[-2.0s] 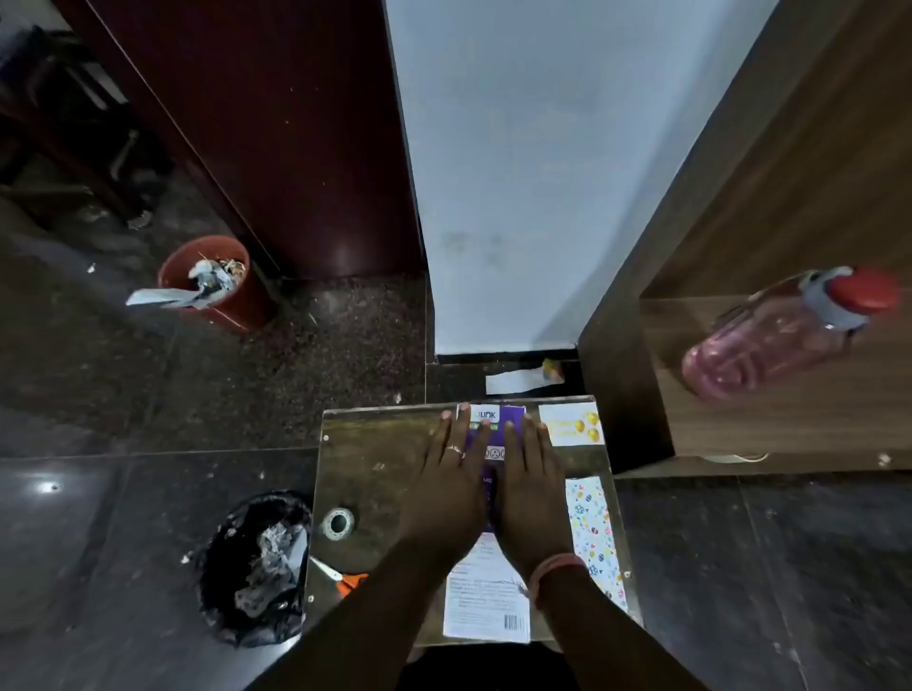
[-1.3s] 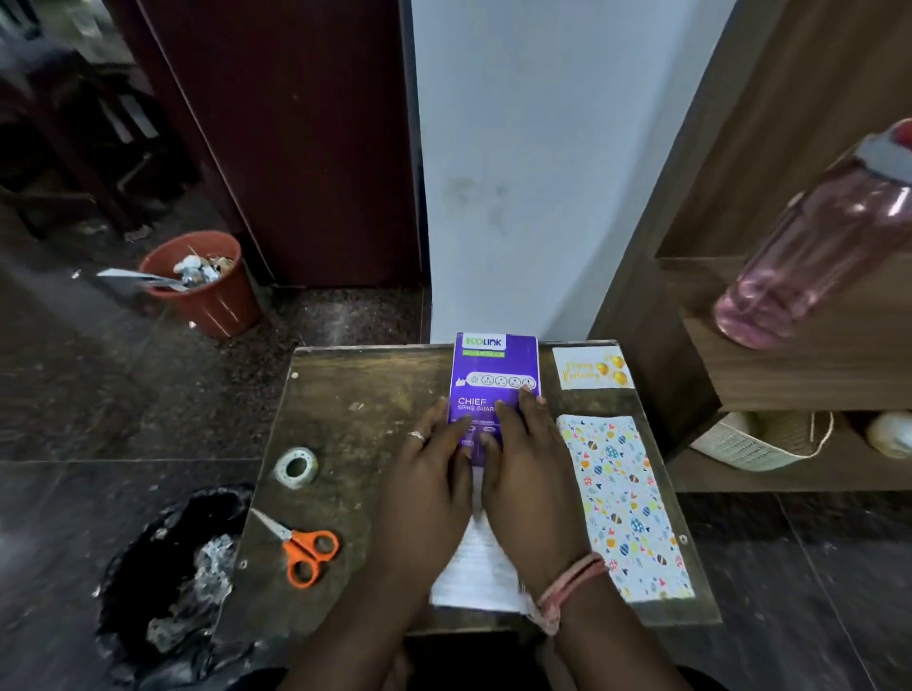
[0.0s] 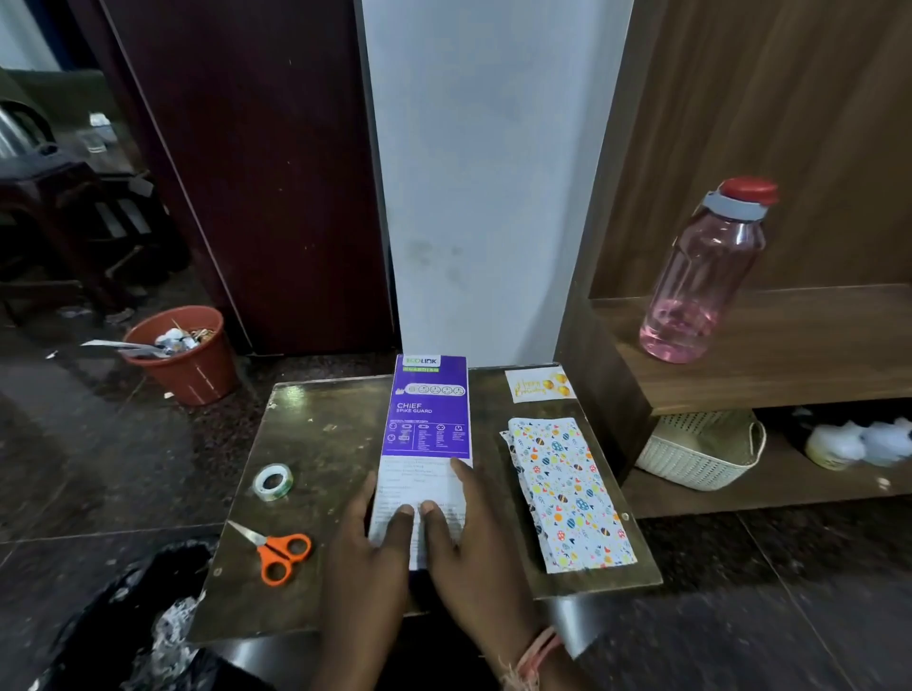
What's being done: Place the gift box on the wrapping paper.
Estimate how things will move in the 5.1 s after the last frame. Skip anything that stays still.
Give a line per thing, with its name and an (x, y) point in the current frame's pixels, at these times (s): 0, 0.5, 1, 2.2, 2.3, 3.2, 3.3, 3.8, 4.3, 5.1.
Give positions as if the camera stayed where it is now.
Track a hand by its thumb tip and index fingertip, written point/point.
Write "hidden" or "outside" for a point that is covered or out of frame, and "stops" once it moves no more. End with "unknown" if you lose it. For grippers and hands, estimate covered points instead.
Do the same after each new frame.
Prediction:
purple and white power strip box: (425, 457) (425, 457) (415, 458) (406, 392) stops
colorful patterned wrapping paper with white back: (567, 493) (567, 493) (567, 493) (554, 487) (553, 492) (480, 498) (477, 521) (447, 529) (425, 490) (463, 497)
left hand: (410, 507)/(395, 470) (395, 512)/(384, 470) (373, 506)/(368, 466) (324, 449)/(340, 360) (327, 456)/(338, 365) (483, 498)/(459, 477) (497, 518)/(465, 485) (396, 512)/(402, 510) (391, 475)/(428, 485) (386, 488)/(389, 477)
right hand: (428, 501)/(449, 457) (426, 497)/(441, 456) (520, 521)/(565, 474) (476, 498)/(520, 476) (479, 488)/(523, 466) (492, 451)/(493, 445) (489, 472)/(479, 467) (503, 501)/(489, 493) (370, 607)/(429, 462) (570, 442)/(607, 430)

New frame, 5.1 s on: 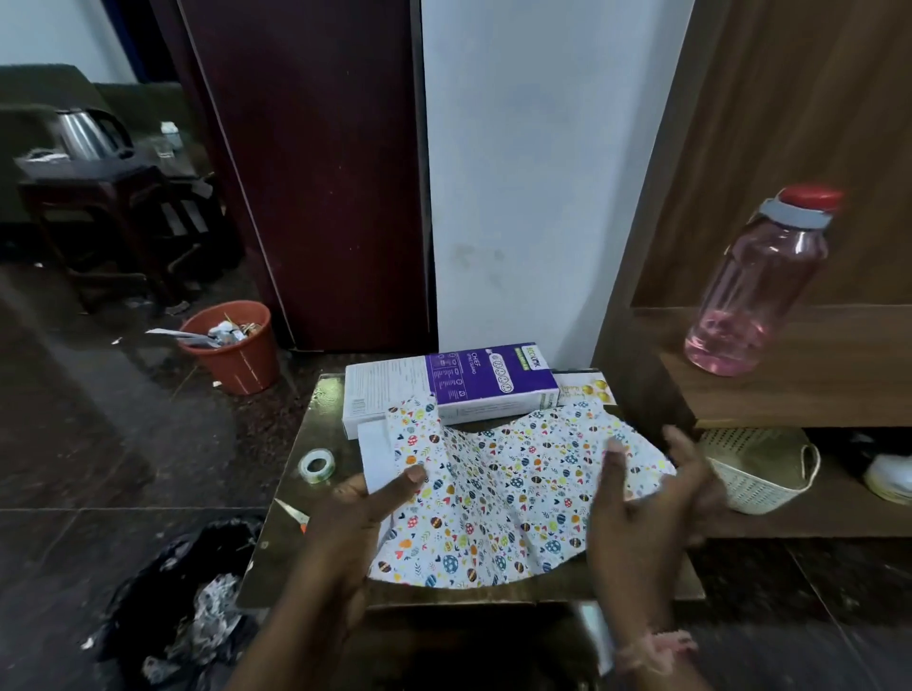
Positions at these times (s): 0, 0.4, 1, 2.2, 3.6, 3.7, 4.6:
colorful patterned wrapping paper with white back: (502, 492) (540, 494) (504, 412) (527, 481) (534, 557) (520, 556) (520, 556)
left hand: (429, 475)/(431, 466) (491, 507)/(469, 482) (368, 460)/(346, 441) (394, 492)/(391, 445) (415, 504)/(375, 425) (452, 522)/(435, 451) (463, 530)/(447, 476)
right hand: (614, 443)/(652, 435) (495, 475)/(503, 485) (622, 480)/(621, 466) (465, 522)/(461, 508) (472, 543)/(480, 489) (471, 541)/(479, 487) (467, 478)/(475, 435)

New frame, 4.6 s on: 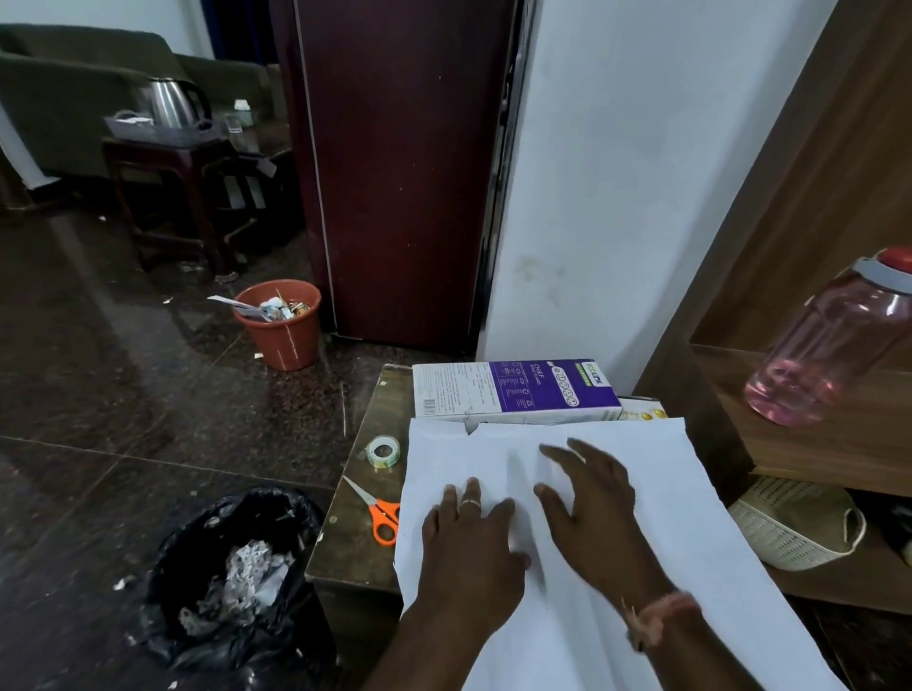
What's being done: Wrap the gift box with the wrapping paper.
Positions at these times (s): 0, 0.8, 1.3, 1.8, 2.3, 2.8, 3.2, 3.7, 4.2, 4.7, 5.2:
purple and white power strip box: (513, 392) (507, 347) (582, 474) (582, 504) (582, 494) (585, 482) (594, 467) (615, 528) (584, 492) (574, 486) (622, 475)
left hand: (528, 537)/(513, 482) (523, 552)/(507, 481) (458, 506)/(481, 479) (498, 466)/(496, 463) (465, 443)/(489, 445) (466, 438)/(487, 425) (442, 411)/(457, 403) (507, 451)/(541, 477) (448, 416)/(507, 429) (450, 425)/(496, 435) (528, 528)/(544, 463)
right hand: (535, 487)/(544, 447) (528, 391)/(499, 301) (607, 538)/(598, 411) (585, 553)/(590, 455) (718, 514)/(719, 495) (722, 500)/(728, 475) (784, 482)/(738, 464) (751, 480)/(732, 470) (711, 478)/(708, 469) (743, 477)/(719, 491) (700, 496)/(726, 461)

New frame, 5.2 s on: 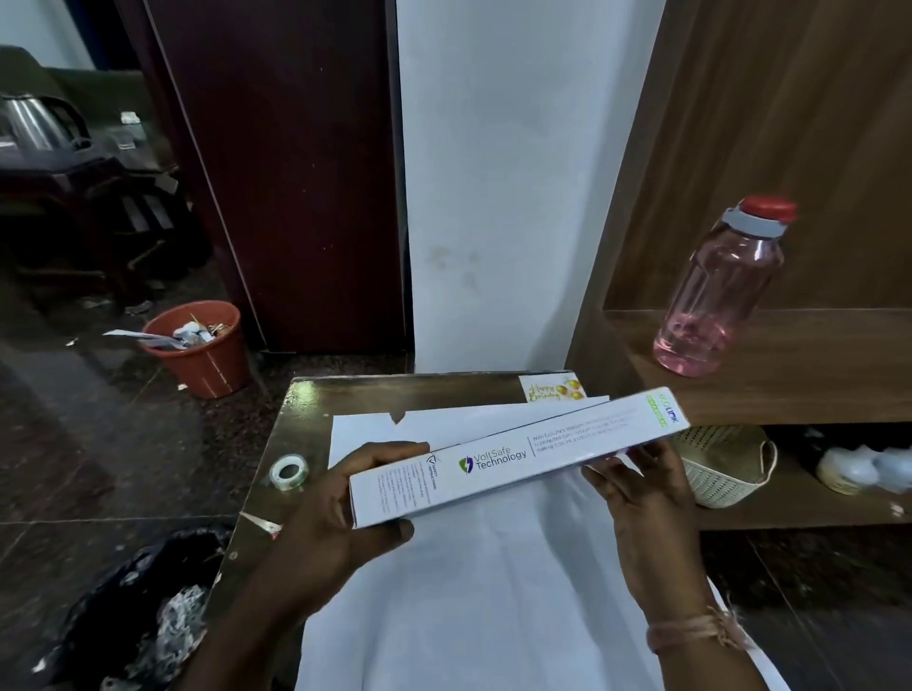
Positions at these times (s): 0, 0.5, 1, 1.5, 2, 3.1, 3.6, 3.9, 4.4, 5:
purple and white power strip box: (513, 456) (485, 456) (499, 459) (496, 449) (494, 483) (488, 490) (486, 481) stops
colorful patterned wrapping paper with white back: (492, 551) (492, 551) (492, 551) (492, 551) (492, 551) (492, 551) (492, 551) (492, 551) (487, 533) (486, 500)
left hand: (417, 529)/(428, 459) (399, 463)/(364, 411) (323, 427)/(369, 387) (354, 452)/(357, 406) (374, 484)/(395, 447) (495, 595)/(460, 488) (472, 587)/(477, 518) (471, 570)/(475, 517) (390, 482)/(419, 491) (393, 551)/(371, 445)
right hand: (597, 461)/(617, 424) (625, 437)/(612, 438) (690, 430)/(616, 422) (647, 455)/(634, 421) (640, 460)/(627, 452) (537, 550)/(558, 475) outside/(493, 610) outside/(506, 674) (540, 613)/(531, 597) (505, 482)/(494, 469)

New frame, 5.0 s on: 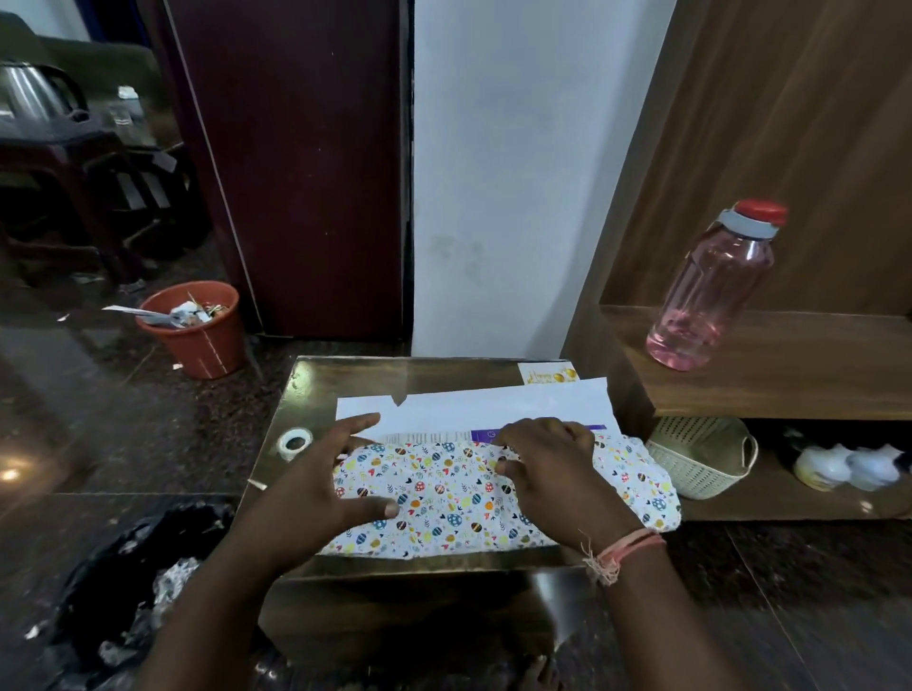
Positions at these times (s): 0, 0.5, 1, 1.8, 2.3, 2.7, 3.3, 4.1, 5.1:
left hand: (401, 513)/(381, 417) (388, 481)/(351, 422) (389, 496)/(329, 412) (432, 463)/(393, 411) (454, 484)/(448, 436) (469, 489)/(394, 418) (423, 477)/(371, 444) (396, 440)/(356, 407) (394, 426)/(370, 430)
right hand: (506, 458)/(496, 445) (493, 445)/(501, 432) (497, 436)/(509, 424) (502, 416)/(510, 427) (490, 401)/(510, 429) (527, 407)/(541, 400) (603, 459)/(633, 436) (616, 449)/(633, 413) (508, 408)/(519, 426)

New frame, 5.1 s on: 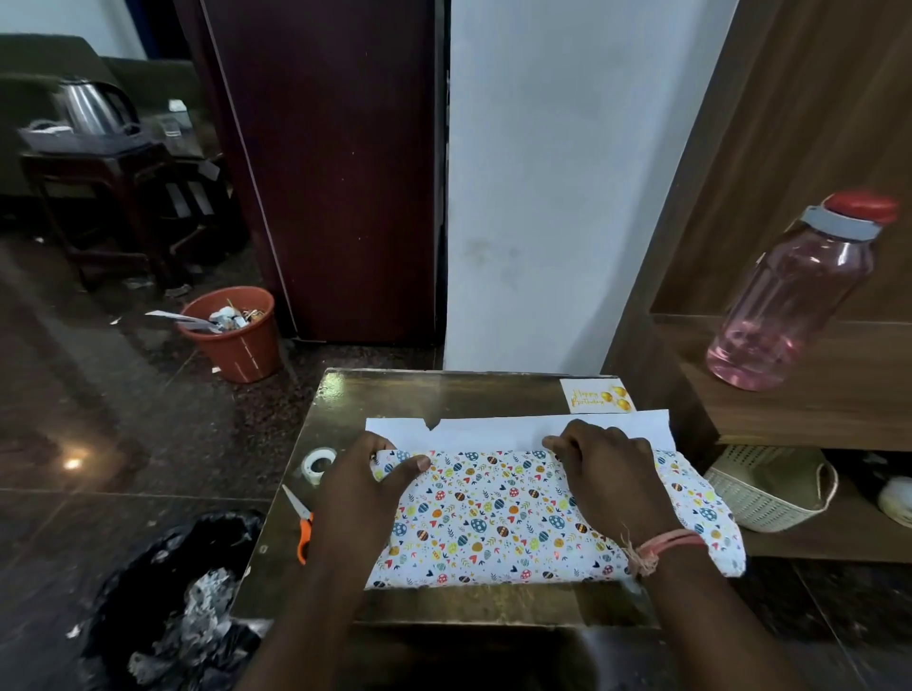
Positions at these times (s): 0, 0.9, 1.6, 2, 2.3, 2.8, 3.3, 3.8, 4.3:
purple and white power strip box: hidden hidden hidden (526, 498) (523, 504) (523, 504) (520, 474) (512, 519) (513, 535)
colorful patterned wrapping paper with white back: (530, 503) (523, 500) (531, 502) (533, 516) (529, 516) (522, 517) (523, 479) (515, 493) (512, 499)
left hand: (425, 453)/(399, 456) (493, 488)/(484, 441) (471, 481)/(411, 425) (466, 500)/(433, 444) (464, 480)/(426, 435) (486, 423)/(479, 394) (481, 401)/(472, 379) (462, 404)/(453, 385) (447, 401)/(444, 402)
right hand: (552, 434)/(563, 454) (549, 428)/(556, 410) (560, 451)/(580, 459) (573, 503)/(575, 455) (517, 530)/(542, 445) (546, 593)/(538, 453) (480, 485)/(518, 433) (492, 491)/(502, 481) (496, 511)/(496, 483)

